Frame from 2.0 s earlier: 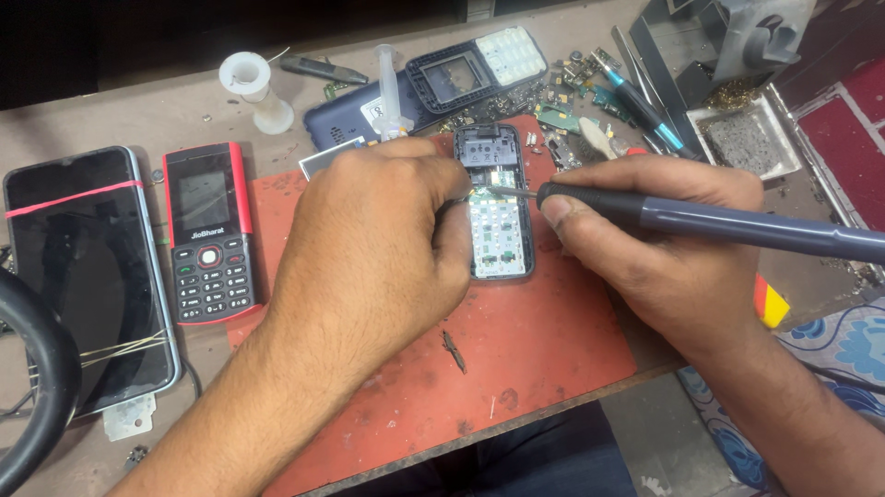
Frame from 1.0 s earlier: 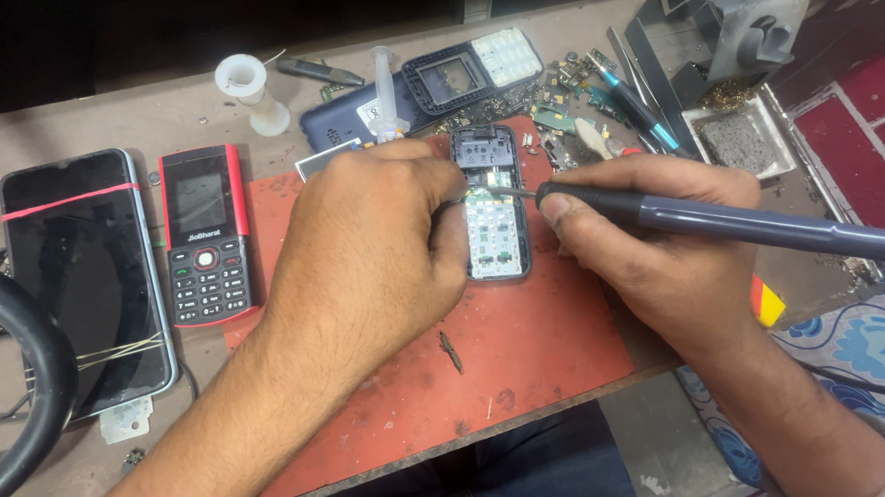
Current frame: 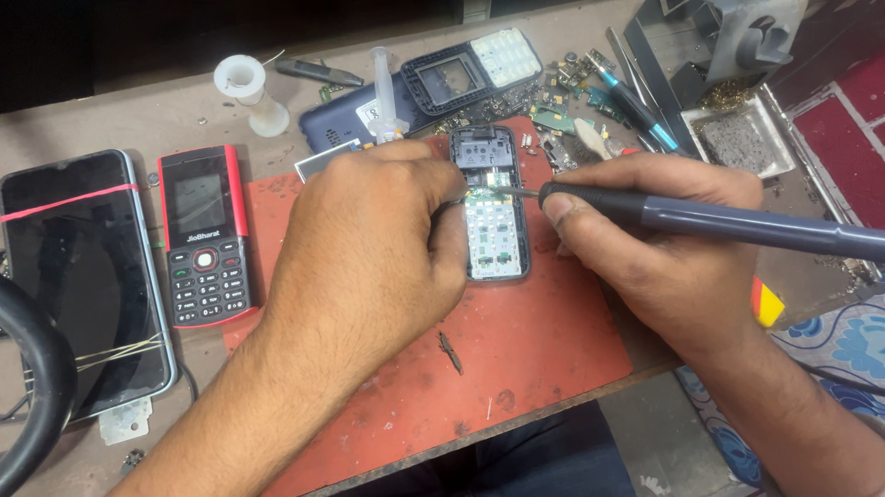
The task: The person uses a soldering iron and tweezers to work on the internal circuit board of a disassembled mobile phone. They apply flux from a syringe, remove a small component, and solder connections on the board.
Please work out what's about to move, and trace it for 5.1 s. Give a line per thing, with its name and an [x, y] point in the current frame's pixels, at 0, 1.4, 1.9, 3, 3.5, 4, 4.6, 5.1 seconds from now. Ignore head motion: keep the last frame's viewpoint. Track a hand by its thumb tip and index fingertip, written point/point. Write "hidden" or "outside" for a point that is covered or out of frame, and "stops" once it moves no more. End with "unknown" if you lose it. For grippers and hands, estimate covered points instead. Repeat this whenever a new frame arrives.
left hand: [446, 209]/[452, 208] [449, 211]/[455, 206] [449, 210]/[455, 205] [447, 211]/[455, 205] [448, 211]/[454, 208] [449, 211]/[455, 208] [461, 217]/[456, 227] [461, 219]/[456, 229]

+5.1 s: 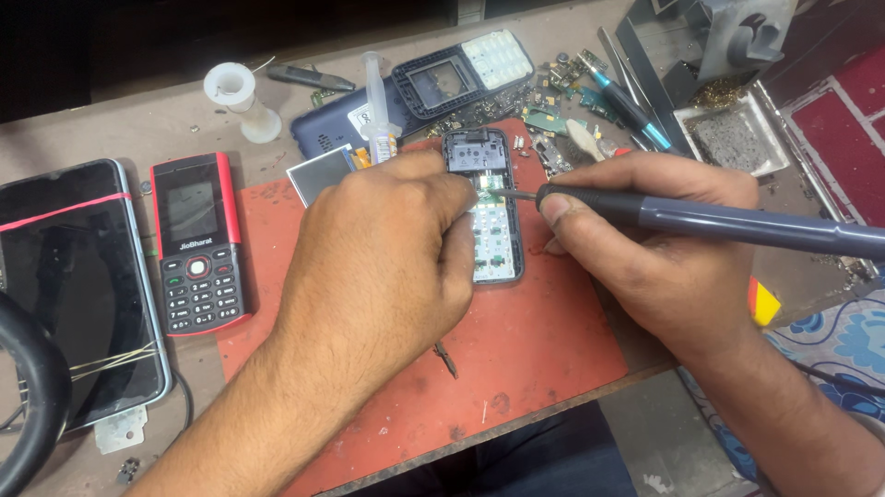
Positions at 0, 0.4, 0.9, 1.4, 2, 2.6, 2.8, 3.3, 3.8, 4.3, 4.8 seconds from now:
blue soldering iron: [691, 218] [692, 216] [774, 179] outside outside outside outside outside outside outside outside
metal tweezers: hidden hidden [429, 239] [496, 160] hidden hidden hidden hidden hidden hidden hidden
left hand: [455, 220]/[450, 230] [455, 221]/[448, 231] [455, 205]/[458, 200] [496, 178]/[506, 142] [699, 89]/[772, 2] [671, 91]/outside [669, 94]/outside [667, 95]/outside [663, 101]/outside [657, 107]/outside [653, 110]/outside
right hand: [560, 202]/[558, 188] [559, 202]/[557, 188] [691, 148]/[682, 192] [843, 87]/[832, 103] [817, 85]/[820, 76] [822, 96]/[813, 88] [854, 91]/[839, 92] [834, 90]/[832, 76] [859, 87]/[841, 92] [831, 88]/[826, 73] [883, 85]/[861, 89]

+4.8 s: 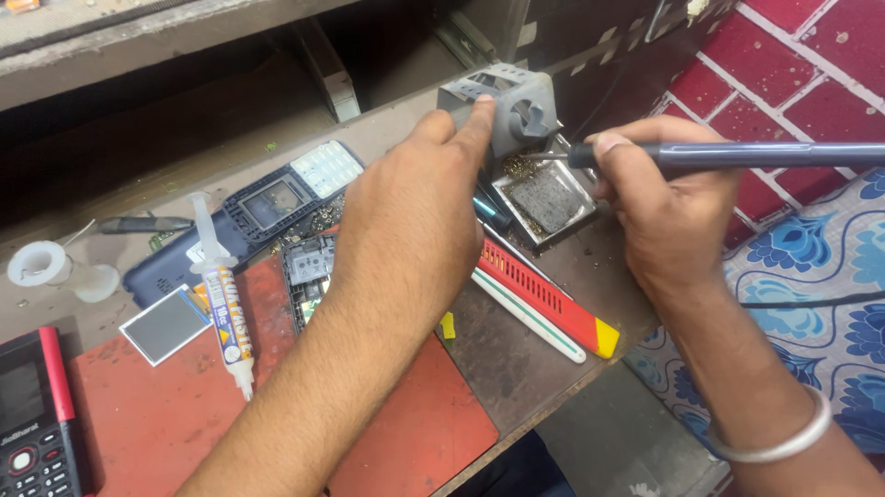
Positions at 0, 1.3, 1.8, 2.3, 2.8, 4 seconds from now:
blue soldering iron: [708, 156] [739, 159] [730, 149] [698, 180] [691, 178] [656, 191]
right hand: [597, 142]/[587, 146] [680, 138]/[688, 164] [653, 141]/[636, 148] [606, 154]/[598, 153] [588, 167]/[589, 161] [562, 174]/[565, 156]

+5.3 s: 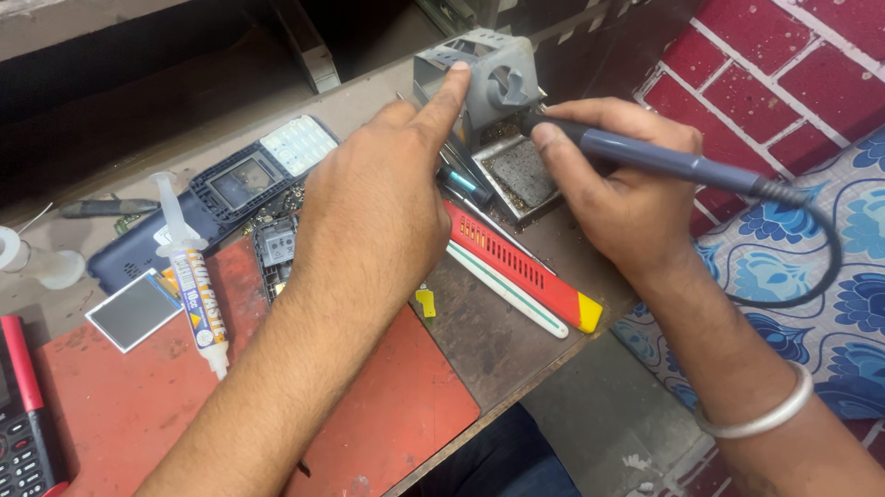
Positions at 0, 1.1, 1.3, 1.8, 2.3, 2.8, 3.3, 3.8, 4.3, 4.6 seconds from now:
blue soldering iron: [629, 152] [663, 148] [651, 146] [626, 154] [621, 165] [636, 150] [684, 126] [707, 134] [706, 137] [589, 185]
left hand: [413, 186]/[458, 64] [410, 184]/[456, 61] [413, 186]/[455, 61] [414, 187]/[456, 61] [418, 190]/[458, 62] [415, 195]/[459, 64] [415, 195]/[457, 64] [413, 196]/[456, 64] [398, 160]/[430, 72] [284, 202]/[284, 169]
right hand: [544, 133]/[547, 116] [569, 120]/[568, 117] [563, 122]/[562, 116] [542, 136]/[544, 118] [540, 141]/[542, 119] [549, 133]/[550, 116] [587, 110]/[584, 125] [616, 114]/[610, 128] [659, 101]/[621, 129] [514, 167]/[490, 164]

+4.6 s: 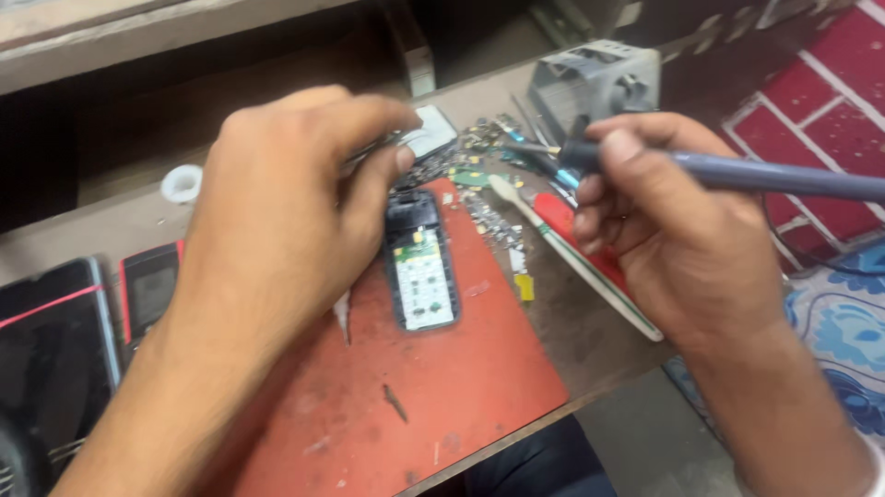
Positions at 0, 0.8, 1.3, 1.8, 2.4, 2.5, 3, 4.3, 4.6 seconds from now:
blue soldering iron: [719, 171] [586, 233] [568, 247] stops
metal tweezers: [371, 148] [372, 230] [378, 240] stops
left hand: [401, 156]/[404, 124] [350, 249]/[370, 223] [357, 243]/[372, 231] [355, 244]/[373, 226] [352, 245]/[373, 226] stops
right hand: [635, 145]/[606, 140] [494, 234]/[489, 218] [480, 242]/[482, 223] stops

